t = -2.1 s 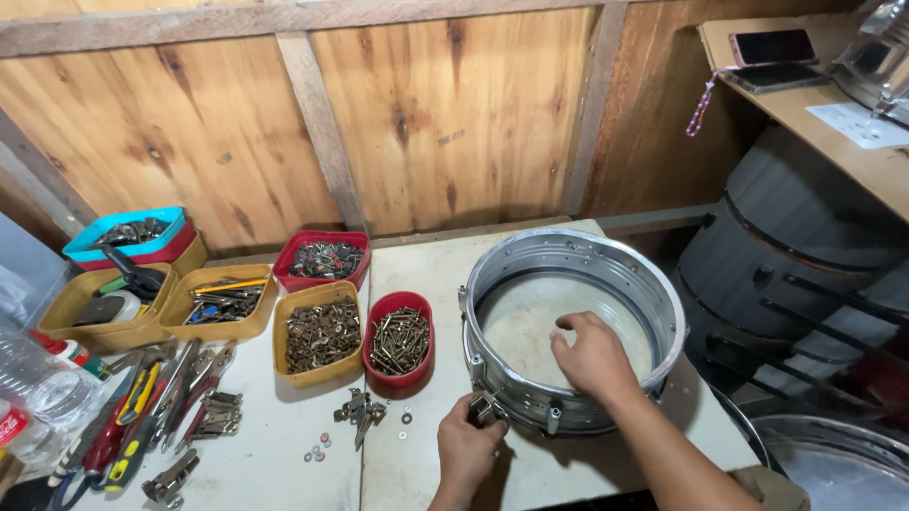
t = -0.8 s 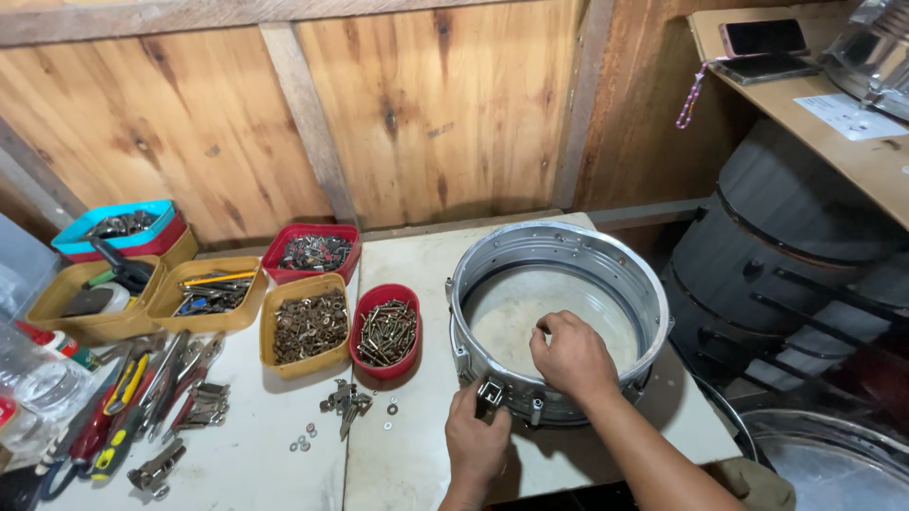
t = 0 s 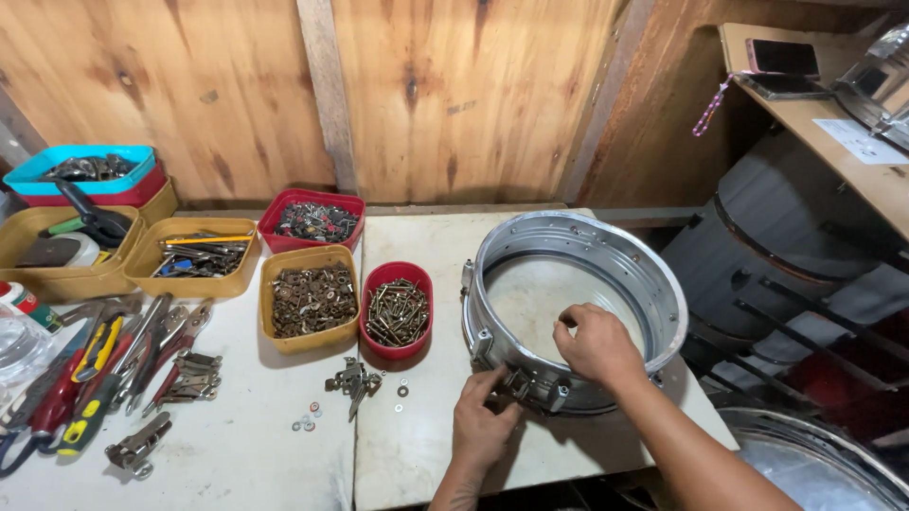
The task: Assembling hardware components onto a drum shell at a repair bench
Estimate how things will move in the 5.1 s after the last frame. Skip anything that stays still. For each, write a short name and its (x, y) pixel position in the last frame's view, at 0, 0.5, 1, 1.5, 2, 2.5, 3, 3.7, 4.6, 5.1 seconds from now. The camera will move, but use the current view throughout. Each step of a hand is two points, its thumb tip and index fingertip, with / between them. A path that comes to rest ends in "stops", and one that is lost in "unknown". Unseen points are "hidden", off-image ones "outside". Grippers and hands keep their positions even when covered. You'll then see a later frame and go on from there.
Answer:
chrome snare strainer: (514, 385) (512, 384) (512, 385) (513, 383) (513, 382) (511, 381) (512, 382) (512, 383) (468, 446) (450, 470)
left hand: (516, 403)/(505, 366) (515, 395)/(504, 367) (517, 406)/(503, 367) (507, 419)/(504, 369) (507, 420)/(505, 368) (507, 419)/(503, 368) (506, 417)/(503, 368) (523, 396)/(502, 365) (465, 455)/(478, 428) (456, 478)/(458, 463)

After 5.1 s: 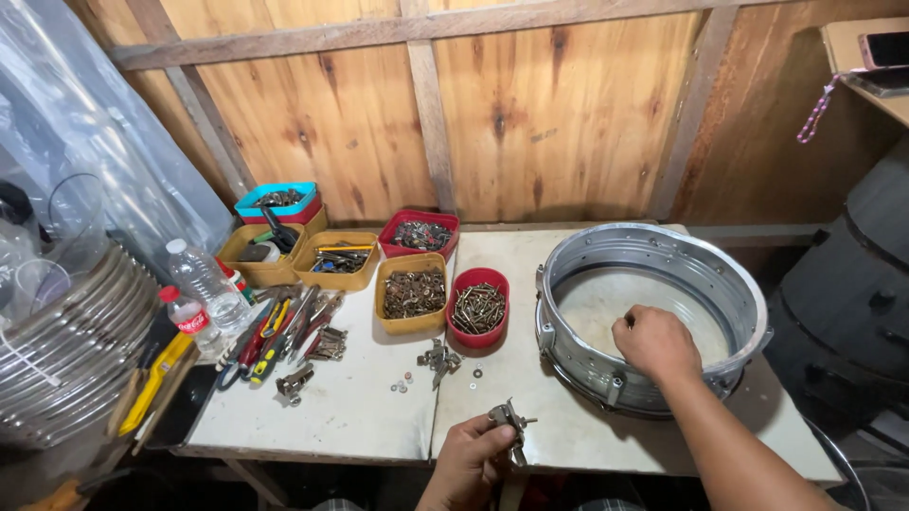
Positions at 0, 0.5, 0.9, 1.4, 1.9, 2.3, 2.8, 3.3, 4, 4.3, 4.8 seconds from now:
chrome snare strainer: (508, 426) (491, 416) (491, 407) (421, 389) (368, 389) (372, 402) (371, 402) (333, 430) (469, 413) (496, 418) (510, 400)
chrome snare strainer with long lever: (439, 361) (439, 361) (439, 361) (439, 361) (439, 361) (439, 361) (422, 354) (337, 373) stops
left hand: (512, 431)/(517, 424) (510, 427)/(504, 422) (503, 416)/(500, 412) (428, 388)/(431, 387) (372, 388)/(374, 387) (376, 402)/(377, 402) (372, 402)/(376, 400) (346, 435)/(340, 435) (457, 426)/(463, 404) (483, 422)/(485, 414) (462, 391)/(463, 386)
right hand: (624, 323)/(630, 331) (627, 327)/(635, 338) (624, 325)/(628, 333) (620, 323)/(626, 329) (629, 317)/(630, 307) (475, 363)/(475, 353) (432, 350)/(434, 348) (345, 379)/(344, 377) (472, 400)/(459, 401) (500, 414)/(492, 405) (511, 395)/(508, 391)

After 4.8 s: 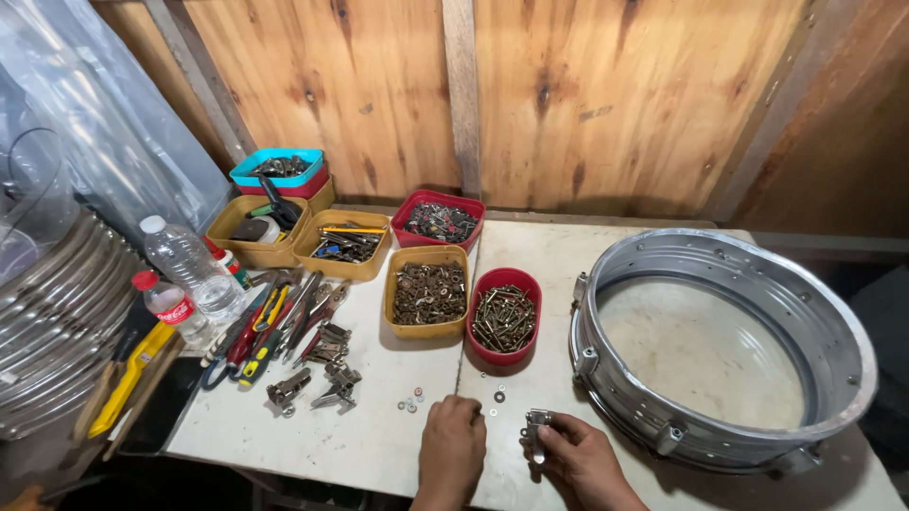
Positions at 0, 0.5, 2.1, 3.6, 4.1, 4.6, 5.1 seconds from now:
chrome snare strainer: (535, 434) (543, 434) (546, 482) (550, 494) (549, 487) (554, 484) (552, 463)
left hand: (480, 417)/(480, 408) (423, 419)/(418, 402) unknown
right hand: (538, 429)/(534, 422) (549, 425)/(542, 424) outside/(544, 461) outside/(545, 476) outside/(551, 471) (552, 497)/(552, 459) (549, 475)/(552, 442)

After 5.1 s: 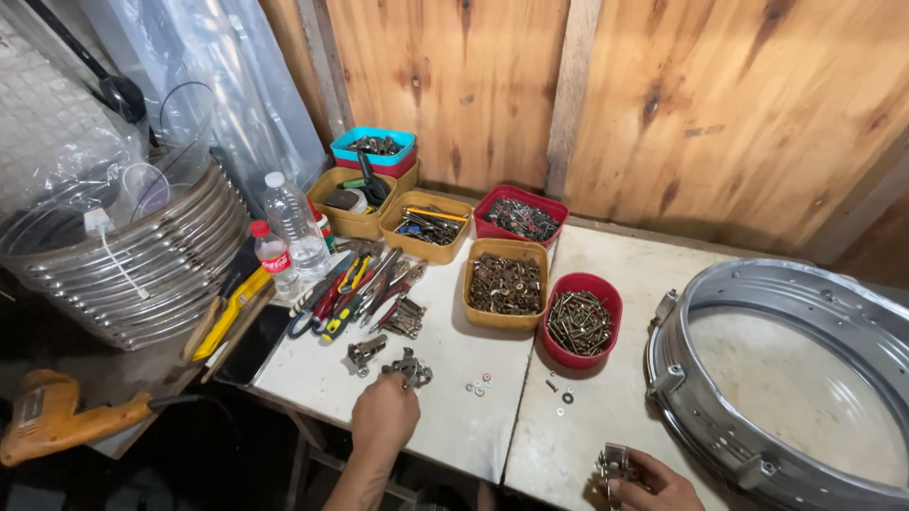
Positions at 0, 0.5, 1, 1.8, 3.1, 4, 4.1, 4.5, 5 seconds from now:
chrome snare strainer: (614, 470) (568, 452) (536, 418) (533, 415) (535, 418) (536, 418) (537, 419) (538, 419) (542, 425)
chrome snare strainer with long lever: (408, 370) (389, 355) stops
left hand: (405, 390)/(404, 387) (535, 455)/(515, 412) (538, 435)/(536, 396) (536, 432)/(527, 391) (536, 431)/(528, 391) (538, 432)/(531, 392) stops
right hand: (610, 481)/(614, 450) (570, 457)/(574, 435) (605, 431)/(608, 420) (627, 421)/(624, 419) (627, 429)/(623, 426) (772, 383)/(791, 351) (762, 374)/(781, 342) (755, 357)/(776, 319) (768, 351)/(781, 324)

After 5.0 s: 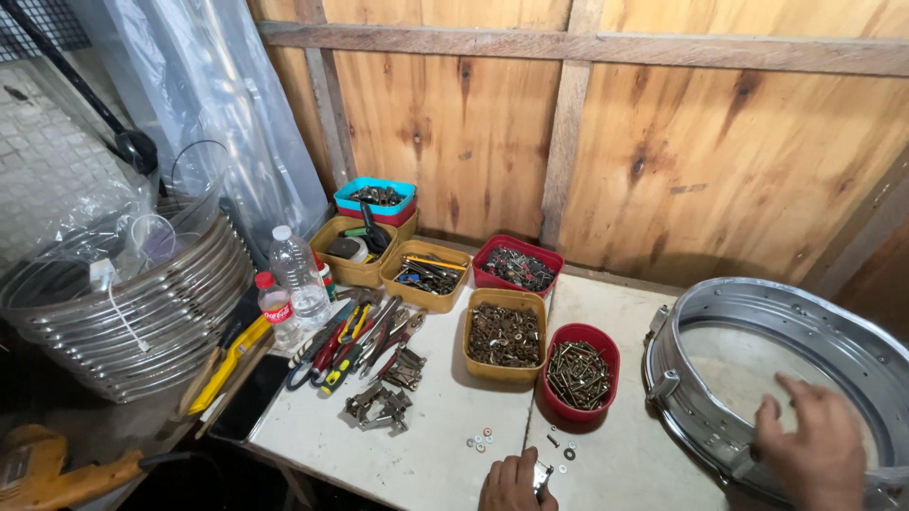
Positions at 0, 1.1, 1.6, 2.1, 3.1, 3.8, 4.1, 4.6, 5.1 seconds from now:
chrome snare strainer: (541, 481) (597, 487) (588, 494) (585, 494) (569, 472) (562, 462) stops
left hand: (542, 495)/(533, 448) (598, 481)/(595, 461) (545, 452)/(548, 440) (469, 426)/(461, 407) (486, 441)/(473, 424) (471, 414)/(474, 401) (467, 427)/(483, 410) (482, 430)/(478, 423) (498, 405)/(493, 406)
right hand: (760, 405)/(771, 377) (617, 463)/(616, 456) (615, 465)/(614, 455) (610, 461)/(613, 456) (575, 481)/(594, 477) (570, 485)/(573, 468) stops

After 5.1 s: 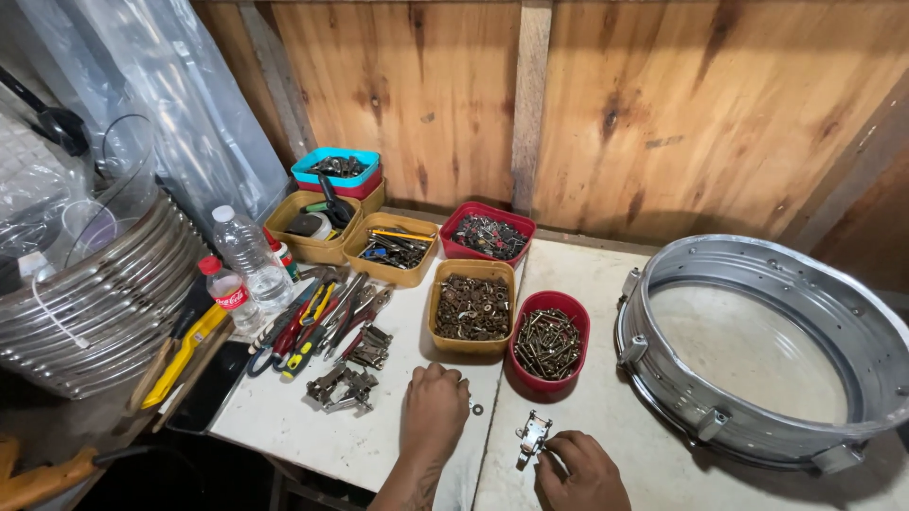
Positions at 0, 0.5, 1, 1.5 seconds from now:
left hand: (463, 383)/(459, 384) (498, 438)/(510, 428) (469, 387)/(466, 390) (452, 375)/(460, 376)
right hand: (544, 457)/(544, 446) (541, 456)/(537, 429) (557, 452)/(549, 428) (559, 450)/(553, 427)

